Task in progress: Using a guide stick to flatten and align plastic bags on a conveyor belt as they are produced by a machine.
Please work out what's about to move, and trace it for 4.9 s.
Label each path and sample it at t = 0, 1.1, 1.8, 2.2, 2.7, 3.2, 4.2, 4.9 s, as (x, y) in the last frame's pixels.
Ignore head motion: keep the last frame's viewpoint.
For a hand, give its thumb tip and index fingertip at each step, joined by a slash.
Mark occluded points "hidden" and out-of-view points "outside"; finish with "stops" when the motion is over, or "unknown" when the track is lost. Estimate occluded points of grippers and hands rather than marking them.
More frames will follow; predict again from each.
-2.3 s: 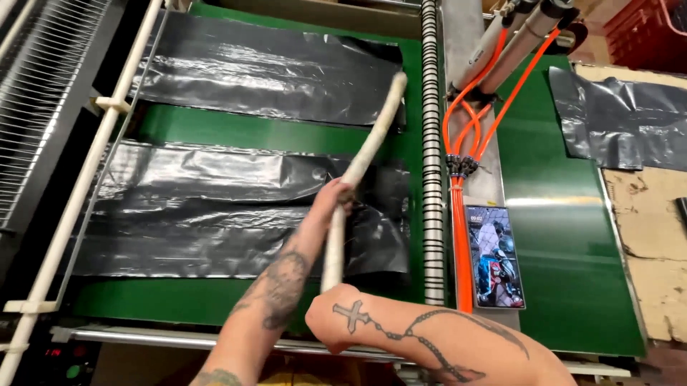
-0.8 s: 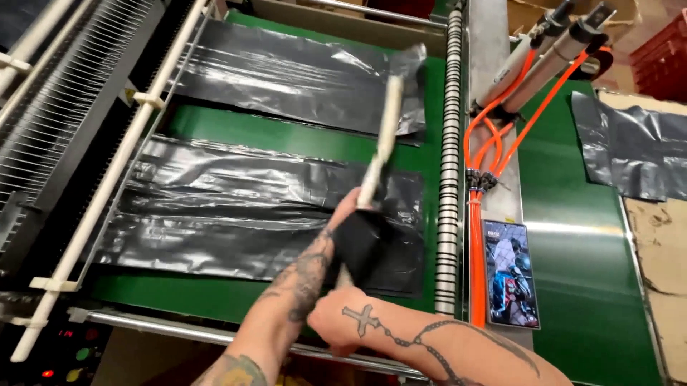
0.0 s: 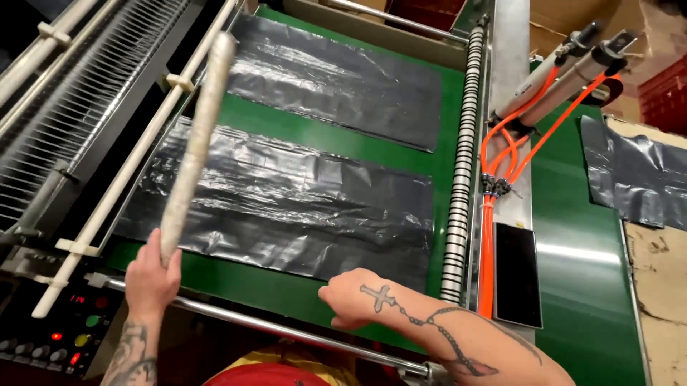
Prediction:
bent white guide stick: (172, 227) (355, 199) (150, 205) (219, 150) (380, 187) (184, 243) (384, 197) (192, 222)
left hand: (176, 253)/(157, 231) (359, 204)/(362, 198) (161, 232)/(136, 213) (227, 172)/(212, 161) (381, 193)/(383, 188) (188, 269)/(176, 245) (377, 212)/(376, 212) (195, 241)/(180, 217)
right hand: (335, 320)/(342, 307) (347, 327)/(352, 327) (335, 321)/(339, 309) (324, 316)/(332, 302) (351, 330)/(351, 327) (346, 321)/(353, 316) (350, 333)/(348, 327) (320, 355)/(349, 370)

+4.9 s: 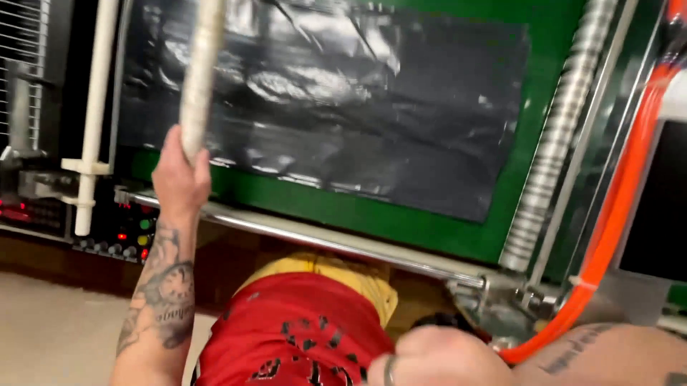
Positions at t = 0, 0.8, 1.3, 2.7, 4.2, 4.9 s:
bent white guide stick: (194, 129) (365, 91) (295, 103) (447, 29) (440, 58) (212, 158)
left hand: (204, 151)/(178, 124) (363, 79)/(355, 82) (297, 128)/(287, 92) (456, 34)/(452, 41) (439, 69)/(438, 57) (219, 193)/(195, 166)
right hand: (338, 376)/outside (370, 359)/(385, 364) (386, 231)/(391, 225) (385, 240)/(386, 232) (402, 249)/(413, 247) (388, 243)/(397, 229)

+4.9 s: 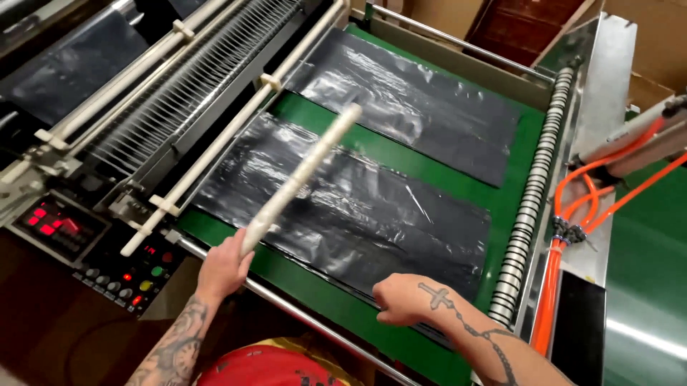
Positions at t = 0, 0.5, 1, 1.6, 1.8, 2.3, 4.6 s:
bent white guide stick: (259, 227) (237, 192) (259, 226) (254, 238) (254, 237) (254, 238) (245, 224)
left hand: (252, 254)/(244, 229) (240, 212)/(224, 189) (251, 249)/(247, 223) (250, 259)/(243, 237) (250, 259)/(242, 237) (249, 260)/(241, 239) (245, 245)/(234, 223)
right hand: (381, 317)/(388, 310) (365, 314)/(369, 284) (370, 312)/(382, 296) (370, 312)/(376, 292) (371, 311)/(375, 291) (370, 313)/(376, 291) (391, 298)/(387, 274)

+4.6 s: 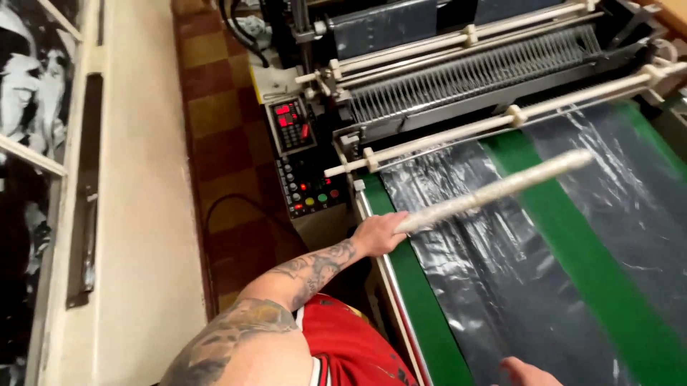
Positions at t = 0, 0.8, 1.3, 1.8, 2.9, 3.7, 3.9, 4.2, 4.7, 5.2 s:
bent white guide stick: (416, 221) (565, 281) (516, 266) (422, 201) (570, 337) (451, 206) (490, 189) (583, 344) (518, 273) (422, 236)
left hand: (404, 236)/(409, 213) (571, 291)/(564, 274) (512, 277)/(516, 262) (411, 215)/(416, 191) (570, 346)/(572, 338) (444, 224)/(445, 197) (482, 207)/(483, 193) (570, 344)/(577, 333) (516, 286)/(522, 265) (416, 253)/(418, 231)
right hand: outside/(496, 362) (478, 375)/(499, 364) outside/(502, 382) (538, 376)/outside outside outside outside outside outside outside

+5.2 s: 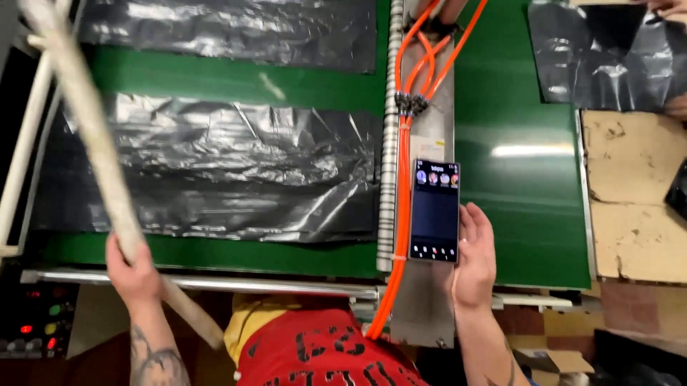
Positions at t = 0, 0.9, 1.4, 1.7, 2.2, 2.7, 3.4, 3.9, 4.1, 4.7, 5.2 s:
bent white guide stick: (124, 227) (327, 143) (181, 209) (129, 232) (189, 121) (279, 134) (97, 222) (250, 131) (322, 140) (149, 214) (116, 225)
left hand: (140, 242)/(118, 228) (327, 142)/(325, 134) (184, 233)/(171, 208) (142, 249)/(117, 234) (204, 135)/(199, 130) (274, 139)/(276, 138) (114, 230)/(84, 220) (261, 142)/(248, 128) (324, 147)/(315, 137) (164, 232)/(138, 214) (137, 238)/(103, 227)
right hand: (462, 244)/(471, 206) (449, 243)/(460, 201) (443, 232)/(445, 188) (448, 273)/(456, 231) (439, 273)/(449, 258) (431, 270)/(443, 255) (423, 260)/(443, 212) (422, 266)/(450, 237) (424, 261)/(448, 234) (416, 267)/(452, 212) (452, 226)/(453, 157)

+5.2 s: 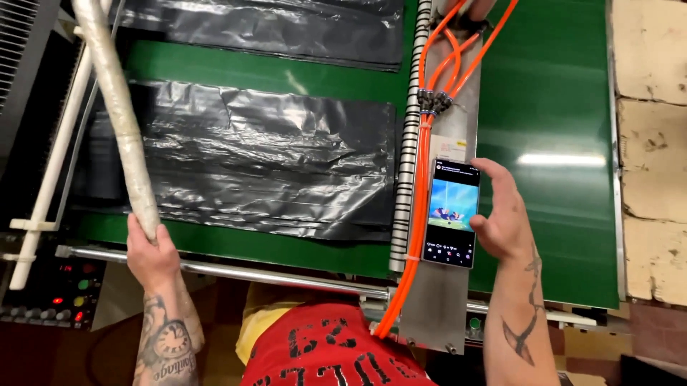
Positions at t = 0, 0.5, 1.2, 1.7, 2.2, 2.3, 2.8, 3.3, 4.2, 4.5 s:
bent white guide stick: (145, 209) (305, 157) (149, 198) (101, 181) (339, 124) (348, 126) (155, 196) (103, 176) (260, 161) (154, 205)
left hand: (163, 223)/(134, 211) (309, 171)/(312, 170) (162, 219)/(138, 201) (124, 193)/(92, 179) (338, 128)/(339, 121) (345, 131)/(348, 122) (167, 217)/(146, 200) (122, 196)/(91, 182) (260, 173)/(259, 155) (162, 226)/(142, 209)
right hand: (473, 229)/(478, 160) (424, 325)/(426, 336) (438, 331)/(417, 331) (437, 329)/(425, 348) (429, 329)/(419, 346) (430, 330)/(419, 347) (442, 332)/(437, 359) (441, 339)/(434, 363) (438, 335)/(429, 353) (447, 332)/(438, 355)

